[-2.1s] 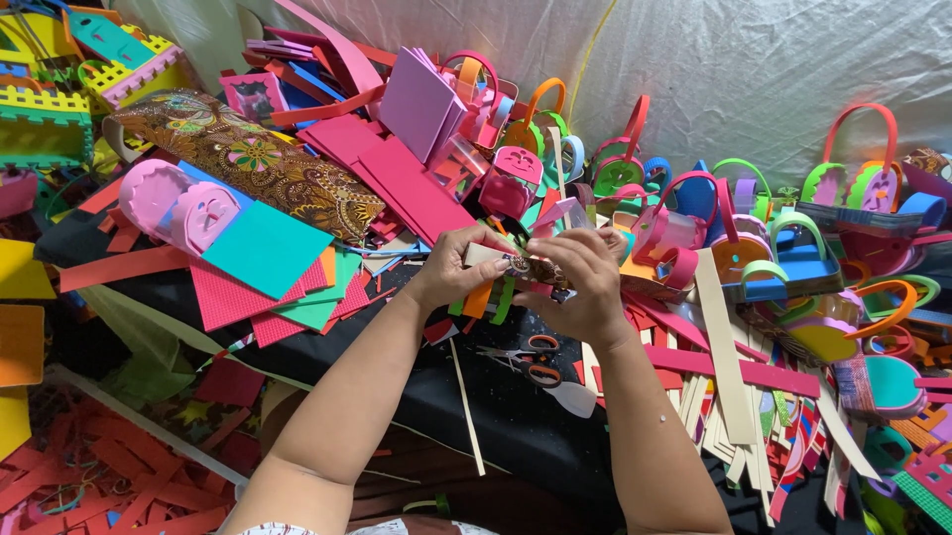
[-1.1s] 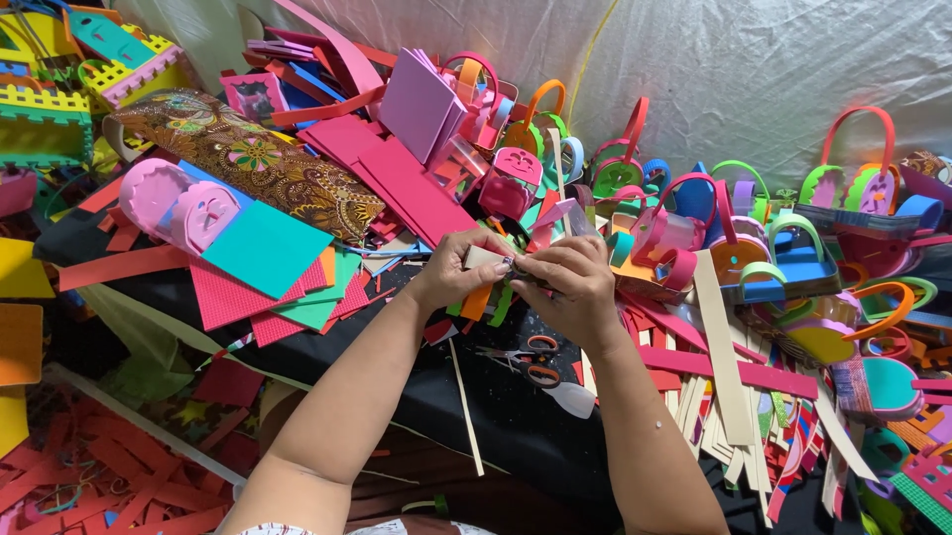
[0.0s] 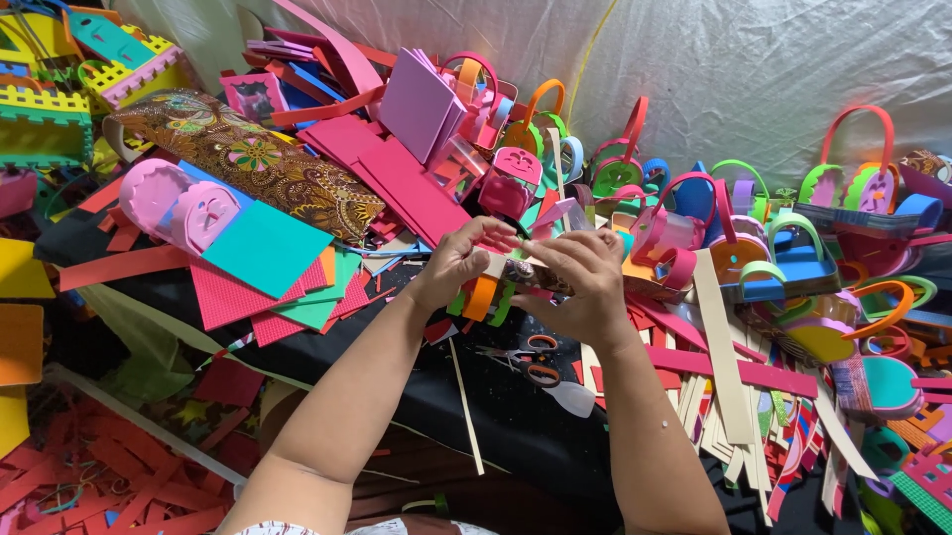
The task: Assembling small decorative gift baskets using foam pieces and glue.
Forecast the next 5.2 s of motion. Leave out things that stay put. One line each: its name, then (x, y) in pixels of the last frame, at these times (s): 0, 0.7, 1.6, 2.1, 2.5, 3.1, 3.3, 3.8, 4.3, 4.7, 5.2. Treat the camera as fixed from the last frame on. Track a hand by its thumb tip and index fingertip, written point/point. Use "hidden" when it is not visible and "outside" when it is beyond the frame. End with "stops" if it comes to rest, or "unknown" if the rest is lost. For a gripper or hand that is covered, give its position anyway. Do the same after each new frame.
pink foam basket with green trim and orange loop: (498, 285) (511, 267) (518, 224) (485, 236) (481, 253) (487, 259) (488, 258) (489, 254) (497, 241) (498, 283) (485, 290)
left hand: (492, 255)/(516, 232) (488, 239)/(489, 219) (442, 222)/(443, 164) (417, 201)/(467, 189) (417, 205)/(463, 207) (419, 213)/(471, 213) (425, 208)/(478, 211) (424, 199)/(469, 204) (435, 194)/(486, 200) (479, 223)/(480, 239) (479, 253)/(481, 218)
right hand: (509, 293)/(523, 247) (540, 278)/(546, 240) (571, 244)/(582, 234) (548, 246)/(541, 250) (534, 252)/(531, 256) (540, 255)/(537, 255) (539, 253)/(537, 253) (548, 248)/(540, 251) (569, 237)/(548, 254) (575, 245)/(560, 252) (574, 266)/(564, 262)

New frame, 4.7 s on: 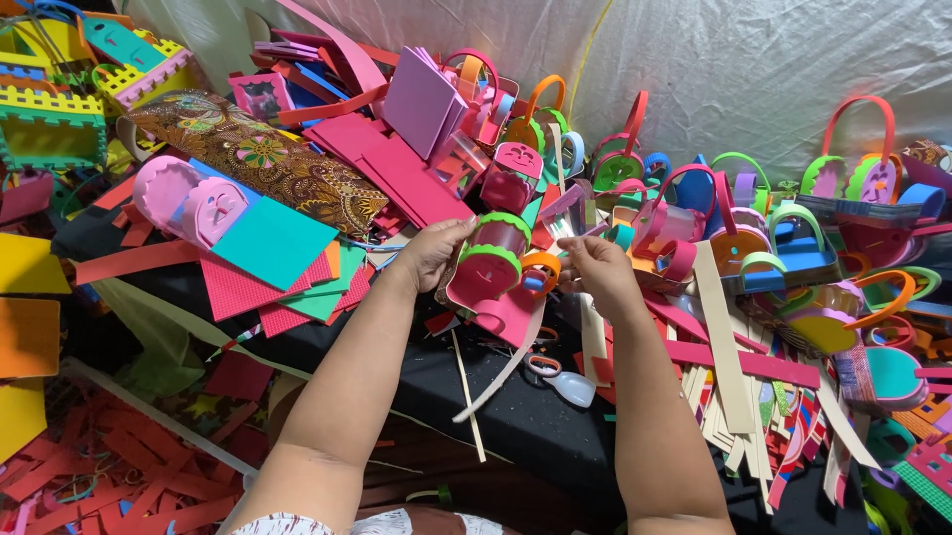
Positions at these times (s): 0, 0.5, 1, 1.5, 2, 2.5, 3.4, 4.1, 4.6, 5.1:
pink foam basket with green trim and orange loop: (500, 275) (487, 282) (490, 286) (491, 293) (490, 290) (490, 268) (508, 274) (523, 272) stops
left hand: (480, 216)/(481, 232) (479, 244)/(482, 210) (493, 281)/(484, 228) (490, 273)/(484, 236) (472, 323)/(491, 230) (467, 275)/(477, 200) (469, 253)/(485, 205) (529, 263)/(525, 263) (527, 247)/(527, 261) (522, 262)/(526, 263)
right hand: (575, 236)/(561, 244) (575, 257)/(565, 254) (546, 292)/(551, 298) (537, 294)/(547, 305) (570, 281)/(567, 289) (578, 261)/(563, 232) (542, 293)/(562, 220) (530, 293)/(553, 215) stops

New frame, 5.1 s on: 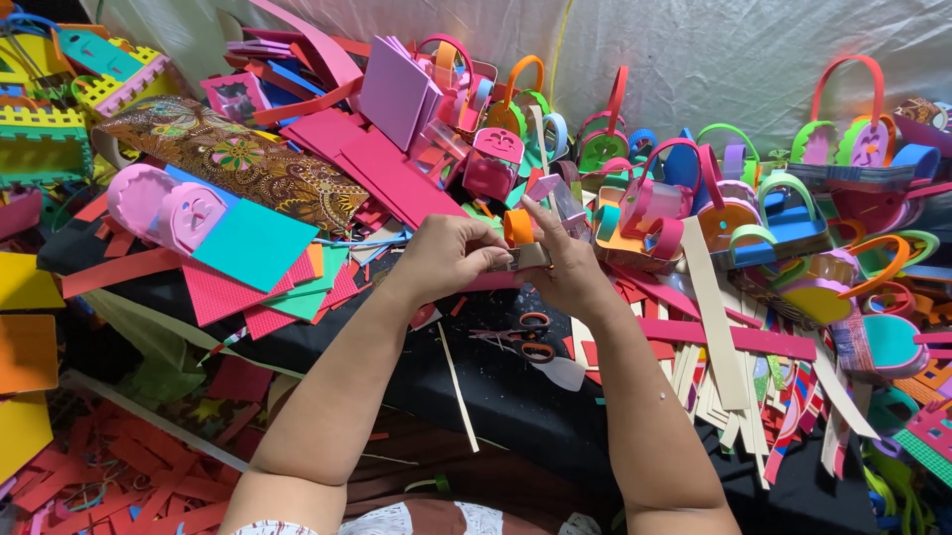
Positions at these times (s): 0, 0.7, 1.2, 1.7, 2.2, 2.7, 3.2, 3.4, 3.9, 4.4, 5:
pink foam basket with green trim and orange loop: (509, 259) (510, 259) (511, 258) (507, 259) (513, 258) (511, 258) (493, 260) (497, 259) (490, 267) stops
left hand: (501, 252)/(506, 254) (507, 255)/(505, 254) (502, 245)/(508, 241) (501, 279)/(504, 239) (501, 275)/(507, 270) (503, 279)/(511, 262) (466, 274)/(450, 225) (479, 297)/(467, 234) (473, 267)/(471, 267) (453, 256)/(454, 266) (453, 245)/(452, 263)
right hand: (514, 279)/(530, 204) (514, 281)/(528, 205) (512, 282)/(527, 204) (513, 287)/(528, 201) (515, 289)/(527, 204) (518, 292)/(531, 196) (528, 282)/(537, 204) (530, 282)/(532, 209) (512, 279)/(528, 211) (499, 296)/(512, 213) (511, 287)/(518, 215)

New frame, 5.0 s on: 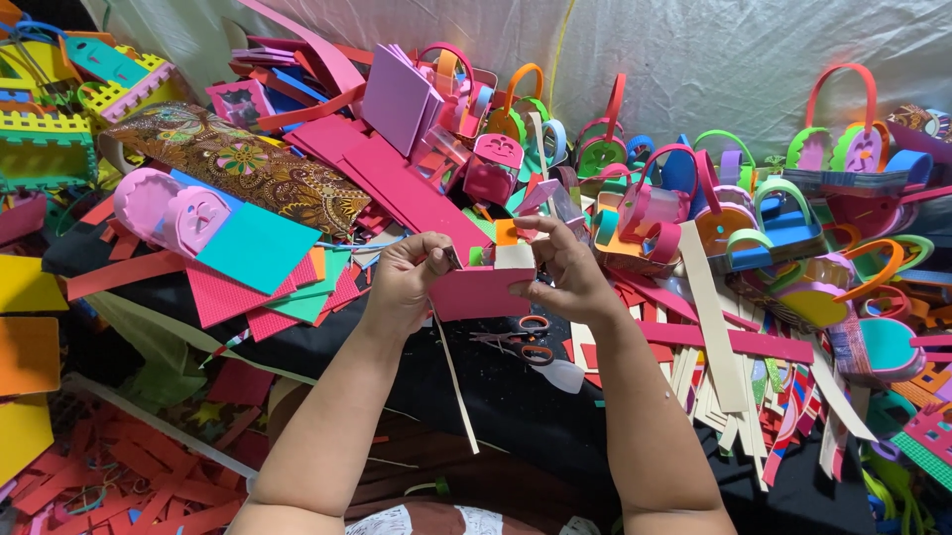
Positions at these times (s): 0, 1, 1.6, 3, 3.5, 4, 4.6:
pink foam basket with green trim and orange loop: (486, 275) (506, 259) (508, 260) (517, 262) (516, 257) (453, 218) (441, 217)
wide cream foam strip: (714, 318) (714, 318) (714, 318) (714, 318) (714, 318) (714, 318) (707, 297)
left hand: (453, 248)/(452, 265) (483, 278)/(482, 273) (502, 277)/(499, 280) (501, 280)/(500, 250) (481, 260)/(489, 243) (423, 229)/(420, 215) (405, 224)/(390, 206)
right hand: (510, 289)/(517, 218) (536, 284)/(535, 230) (534, 286)/(526, 238) (593, 313)/(609, 312) (689, 277)/(703, 287) (689, 290)/(693, 294) (679, 282)/(691, 268)

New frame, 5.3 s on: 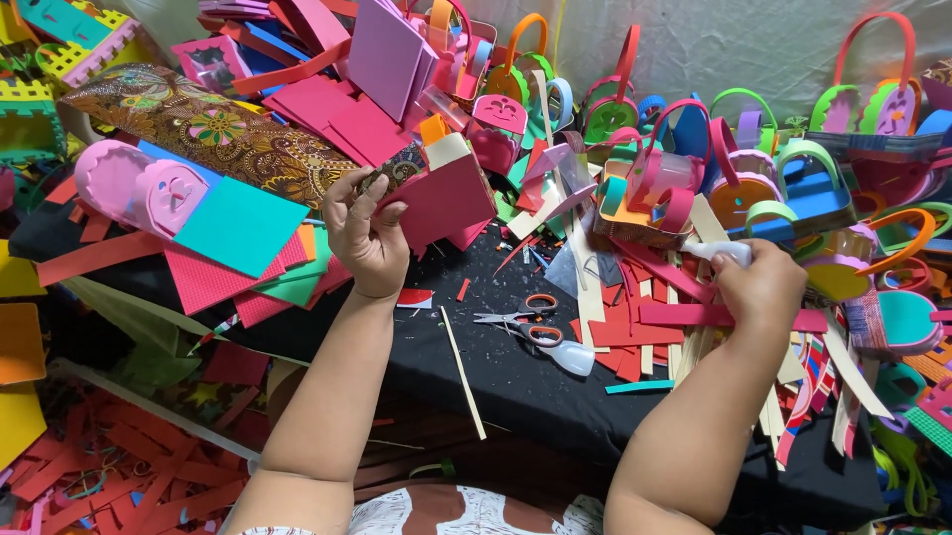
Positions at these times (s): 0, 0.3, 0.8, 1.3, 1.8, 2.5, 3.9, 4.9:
pink foam basket with green trim and orange loop: (437, 187) (441, 187) (487, 216) (505, 244) (516, 243) stops
white glue bottle: (571, 357) (571, 357) (576, 359) (583, 301) (557, 270) (569, 266) (620, 209) (611, 216)
white glue bottle: (727, 254) (761, 247) (693, 295) (693, 295) (693, 295) (693, 295) hidden hidden
orange-handled scissors: (527, 320) (527, 320) (527, 320) (529, 301) (525, 290) stops
left hand: (396, 196)/(383, 179) (398, 195)/(385, 179) (454, 220)/(450, 204) (477, 241)/(488, 225) (502, 237)/(500, 237) (509, 239)/(516, 217) (504, 242)/(511, 220) (497, 242)/(509, 221)
right hand: (717, 256)/(734, 250) (750, 242)/(769, 244) (561, 373)/(582, 346) (604, 313)/(624, 316) (547, 269)/(572, 258) (560, 262)/(571, 240) (638, 203)/(627, 188) (626, 209)/(613, 202)

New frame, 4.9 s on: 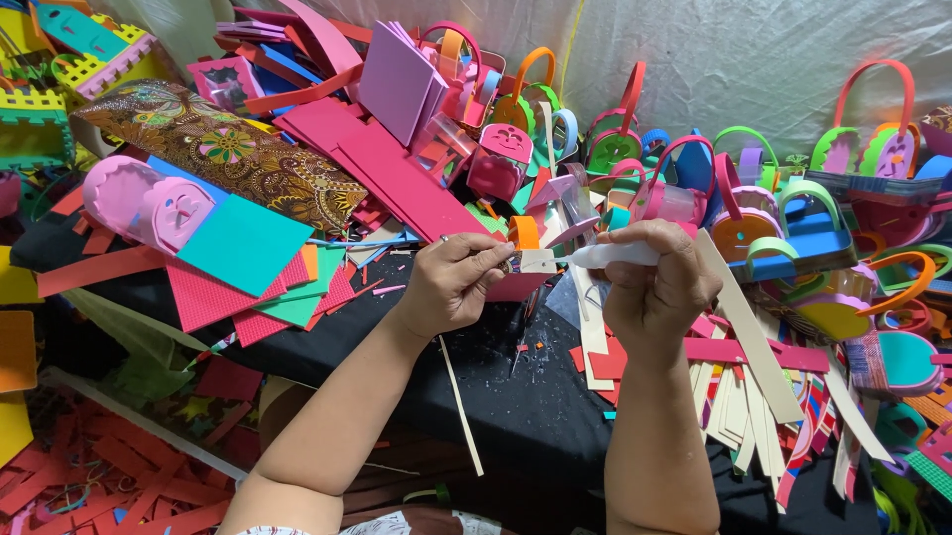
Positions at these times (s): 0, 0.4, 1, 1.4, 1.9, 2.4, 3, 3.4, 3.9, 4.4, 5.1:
white glue bottle: (616, 256) (616, 255) (607, 255) (604, 259) (603, 259) (595, 262) (594, 258) (593, 258) (594, 255) (630, 254) (679, 216)
right hand: (630, 246)/(617, 237) (634, 245)/(622, 237) (606, 259)/(600, 240) (602, 267)/(597, 244) (608, 258)/(591, 244) (597, 259)/(579, 246) (591, 262)/(579, 240) (591, 255)/(577, 240) (592, 247)/(578, 239) (637, 251)/(630, 235) (675, 212)/(709, 225)

